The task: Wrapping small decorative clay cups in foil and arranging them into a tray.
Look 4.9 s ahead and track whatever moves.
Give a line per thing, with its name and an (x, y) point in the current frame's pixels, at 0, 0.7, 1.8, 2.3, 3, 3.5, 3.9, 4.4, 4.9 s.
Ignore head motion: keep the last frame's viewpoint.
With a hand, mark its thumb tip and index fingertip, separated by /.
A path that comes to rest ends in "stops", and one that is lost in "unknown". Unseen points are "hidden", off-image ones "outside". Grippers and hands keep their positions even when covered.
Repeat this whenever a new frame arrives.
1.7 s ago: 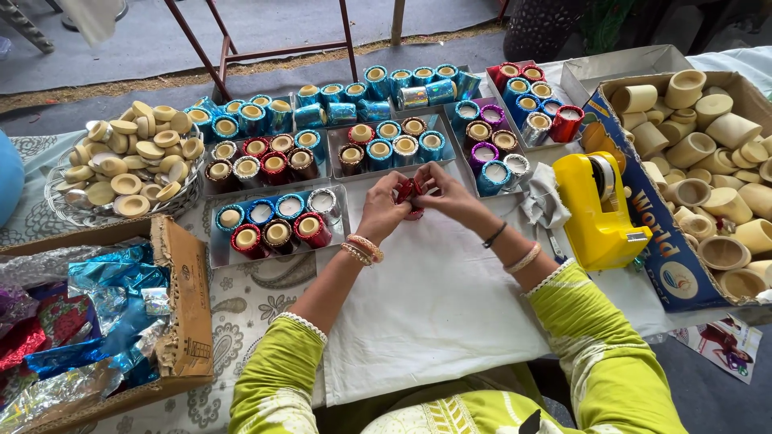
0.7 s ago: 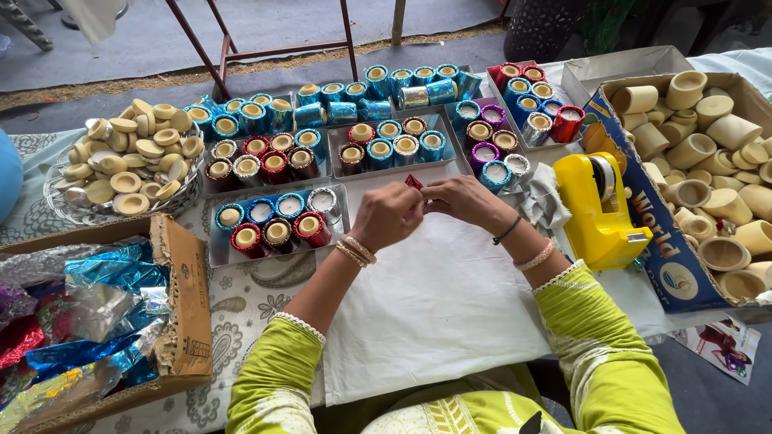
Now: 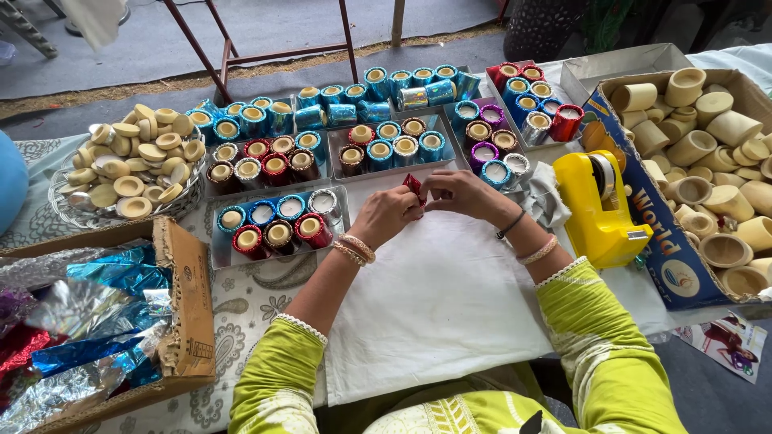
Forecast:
red foil-wrapped cup: (415, 192) (416, 195) (419, 203) stops
left hand: (422, 211)/(413, 207) (418, 213)/(421, 208) (413, 212)/(421, 208) (422, 207)/(416, 195) (418, 209)/(413, 187) (418, 209)/(416, 193) (406, 190)/(404, 187) (410, 192)/(409, 182) (407, 186)/(403, 179)
right hand: (426, 209)/(425, 195) (415, 192)/(421, 180) (420, 197)/(416, 188) (421, 194)/(420, 186) (431, 182)/(424, 185) (413, 192)/(418, 183) (417, 191)/(422, 184) (419, 187)/(419, 184) (425, 216)/(417, 194)

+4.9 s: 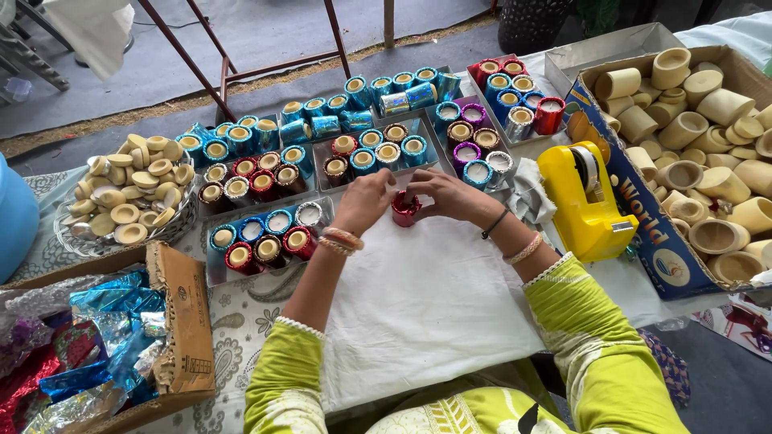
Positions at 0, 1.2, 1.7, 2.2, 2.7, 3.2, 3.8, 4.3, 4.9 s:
left hand: (395, 190)/(391, 183) (403, 224)/(401, 208) (406, 221)/(411, 211) (396, 220)/(402, 213) (397, 218)/(400, 210) stops

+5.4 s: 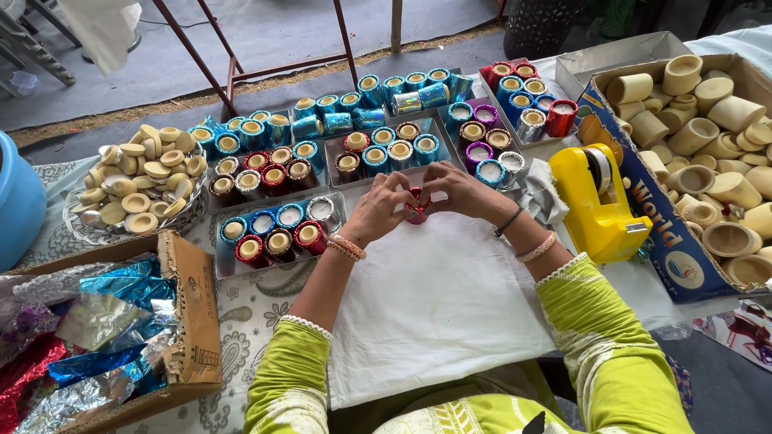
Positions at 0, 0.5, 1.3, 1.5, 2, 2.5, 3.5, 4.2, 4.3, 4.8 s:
strip of clear tape: hidden hidden hidden hidden hidden hidden hidden (623, 186) (626, 193) (638, 224)
left hand: (411, 216)/(412, 209) (418, 212)/(415, 208) (420, 205)/(416, 204) (414, 195)/(415, 203) (413, 206)/(411, 201) stops
right hand: (426, 215)/(424, 203) (425, 216)/(425, 204) (421, 216)/(419, 205) (422, 215)/(418, 205) (422, 214)/(421, 205) (421, 211)/(419, 199) (646, 213)/(651, 207) (634, 204)/(641, 201) (639, 209)/(640, 208) (641, 227)/(648, 226)

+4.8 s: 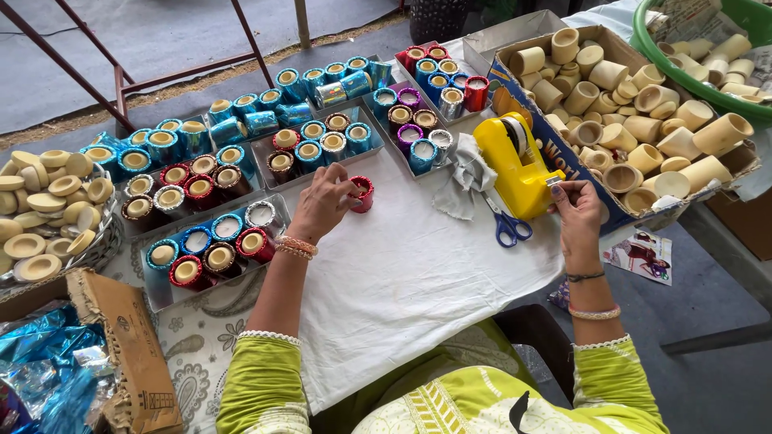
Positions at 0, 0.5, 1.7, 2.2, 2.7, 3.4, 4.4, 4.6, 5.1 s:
left hand: (354, 204)/(357, 194) (359, 206)/(358, 197) (357, 202)/(356, 191) (358, 204)/(354, 187) (356, 199)/(353, 187) (360, 203)/(360, 195) (357, 179)/(353, 178) (355, 182)/(350, 178) (345, 173)/(342, 173)
right hand: (557, 186)/(562, 185) (524, 210)/(527, 209) (365, 192)/(369, 188) (366, 194)/(360, 187) (366, 193)/(355, 176) (371, 202)/(366, 194) (373, 180)/(364, 172) (370, 184)/(362, 175) (376, 177)/(365, 171)

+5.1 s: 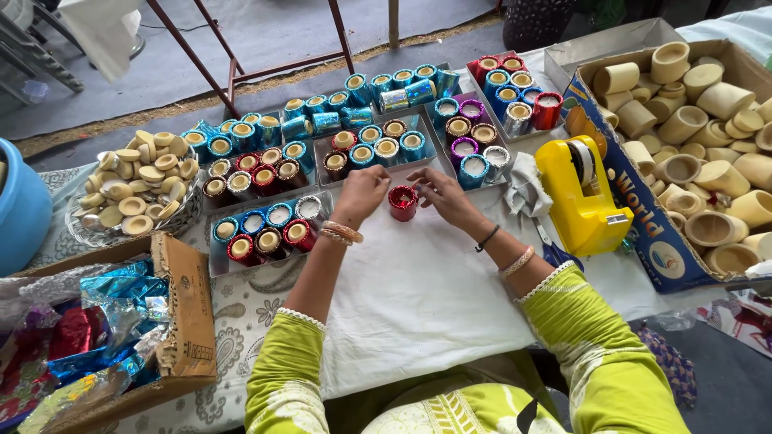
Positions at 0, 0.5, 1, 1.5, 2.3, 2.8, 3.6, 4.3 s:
red foil-wrapped cup: (403, 204) (405, 202) (404, 204) (409, 199) (409, 181) (406, 194) stops
left hand: (390, 178)/(388, 177) (396, 193)/(397, 185) (394, 194)/(389, 175) (406, 218)/(400, 196) (401, 192)/(397, 169) (407, 204)/(401, 179) (394, 189)/(398, 177) (399, 186)/(398, 180)
right hand: (419, 185)/(410, 178) (418, 197)/(408, 185) (419, 213)/(409, 186) (410, 217)/(410, 186) (409, 202)/(414, 153) (413, 209)/(406, 166) (415, 187)/(403, 160) (416, 188)/(403, 170)

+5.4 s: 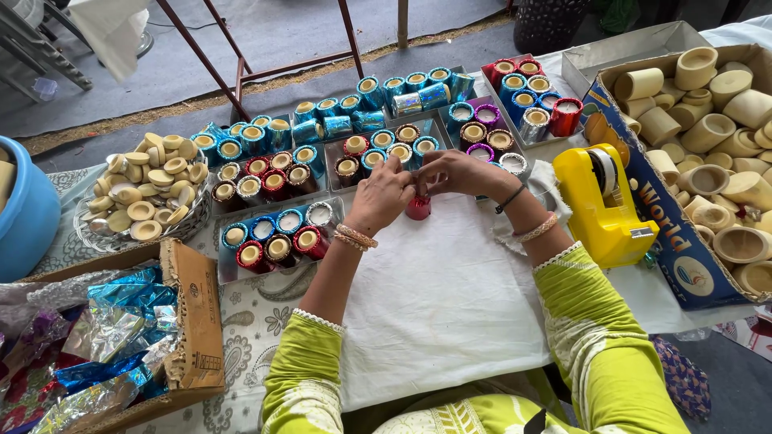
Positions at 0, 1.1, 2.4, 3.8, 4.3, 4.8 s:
left hand: (412, 187)/(405, 186) (419, 186)/(411, 182) (407, 173)/(401, 147) (408, 184)/(409, 180) (406, 191)/(406, 179) (408, 196)/(409, 187)
right hand: (425, 197)/(418, 190) (426, 197)/(423, 183) (411, 194)/(409, 165) (410, 190)/(415, 175) stops

